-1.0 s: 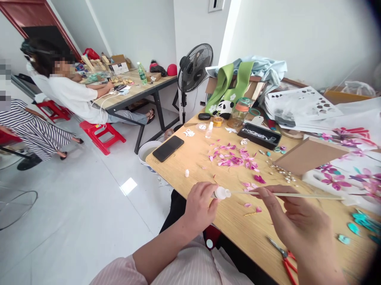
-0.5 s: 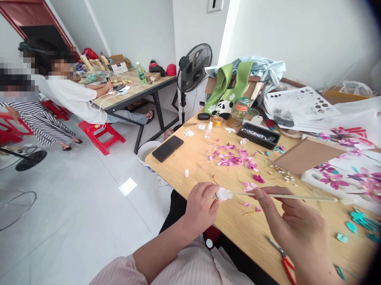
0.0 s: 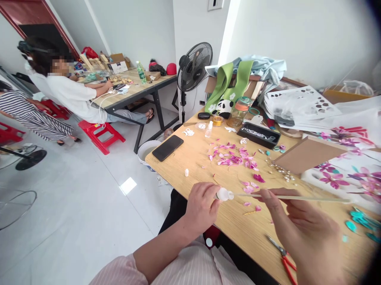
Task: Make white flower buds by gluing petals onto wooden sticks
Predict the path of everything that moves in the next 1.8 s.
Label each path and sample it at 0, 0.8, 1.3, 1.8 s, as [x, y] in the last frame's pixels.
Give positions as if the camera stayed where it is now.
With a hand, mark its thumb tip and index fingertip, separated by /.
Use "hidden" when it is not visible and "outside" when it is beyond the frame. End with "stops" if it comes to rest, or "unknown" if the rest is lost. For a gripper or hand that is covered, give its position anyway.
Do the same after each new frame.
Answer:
long wooden stick: [292, 196] [300, 196] [301, 198] [317, 200]

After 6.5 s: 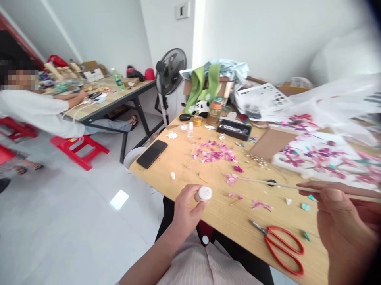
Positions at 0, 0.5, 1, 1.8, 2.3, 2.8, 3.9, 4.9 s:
small white glue bottle: [203, 195] [218, 200] [229, 207] [230, 204] [214, 195] [197, 189] hidden [198, 189]
left hand: [204, 200]/[203, 190] [222, 208]/[215, 195] [234, 217]/[225, 201] [234, 213]/[227, 200] [217, 201]/[212, 190] [200, 192]/[194, 184] unknown

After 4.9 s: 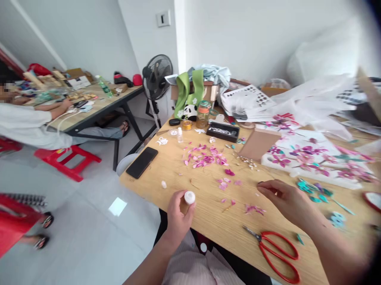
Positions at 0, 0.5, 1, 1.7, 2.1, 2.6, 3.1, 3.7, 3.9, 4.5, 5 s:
short thin wire: hidden [202, 193] [201, 199] [206, 201] [210, 202] [202, 201] [203, 201] [206, 203] stops
right hand: [258, 188]/[257, 191] [207, 191]/[207, 195] [207, 200]/[207, 207] [211, 204]/[213, 211] [215, 205]/[217, 212] [208, 203]/[209, 209] [207, 208]/[209, 214] [212, 208]/[214, 213] [211, 209]/[212, 214] [207, 208]/[211, 216] [214, 213]/[215, 222]

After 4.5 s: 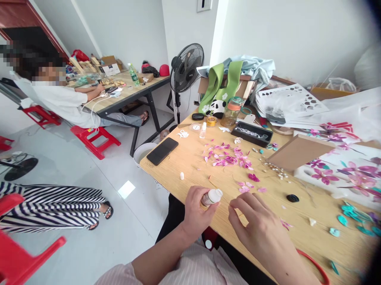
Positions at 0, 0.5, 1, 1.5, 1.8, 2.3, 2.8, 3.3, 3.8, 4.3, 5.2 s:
small white glue bottle: [213, 197] [210, 196] [212, 197] [212, 197] [213, 198] [210, 195] [205, 190] [206, 189] [209, 191] stops
short thin wire: [226, 200] [226, 202] [226, 203] hidden hidden hidden [347, 260] outside outside outside outside
left hand: [216, 201]/[212, 193] [213, 200]/[209, 193] [215, 202]/[211, 195] [214, 201]/[211, 194] [216, 202]/[212, 196] [211, 198]/[206, 190] [212, 196]/[201, 185] [213, 197]/[201, 184] [214, 199]/[199, 178] [222, 222]/[209, 200] outside/[318, 278]
right hand: [231, 206]/[234, 214] [238, 213]/[237, 221] [232, 207]/[235, 217] [242, 212]/[242, 219] [238, 211]/[238, 217] [288, 231]/[284, 236] [351, 272]/[342, 276] outside outside outside unknown

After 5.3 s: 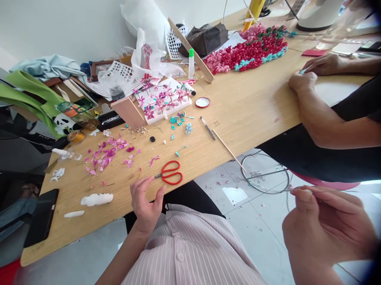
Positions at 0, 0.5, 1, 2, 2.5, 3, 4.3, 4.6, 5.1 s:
small white glue bottle: [97, 199] [97, 199] [97, 199] [97, 199] [97, 199] [97, 203] [121, 185] [125, 189] [118, 201]
black bottle cap: [152, 139] [152, 139] [152, 139] [152, 139] [152, 139] [152, 139] [128, 166] [119, 177] [121, 190]
short thin wire: [200, 158] [203, 164] [184, 152] [184, 152] hidden hidden hidden hidden hidden
left hand: [162, 186]/[153, 179] [154, 188]/[148, 182] [140, 190]/[135, 185] [141, 189]/[136, 183] [118, 208]/[115, 208] [106, 203]/[88, 204] [124, 190]/[125, 181] [129, 194]/[130, 183] [116, 209]/[130, 189]
right hand: [290, 189]/[306, 191] [207, 171]/[206, 169] [187, 155]/[188, 156] [187, 157]/[189, 153] unknown

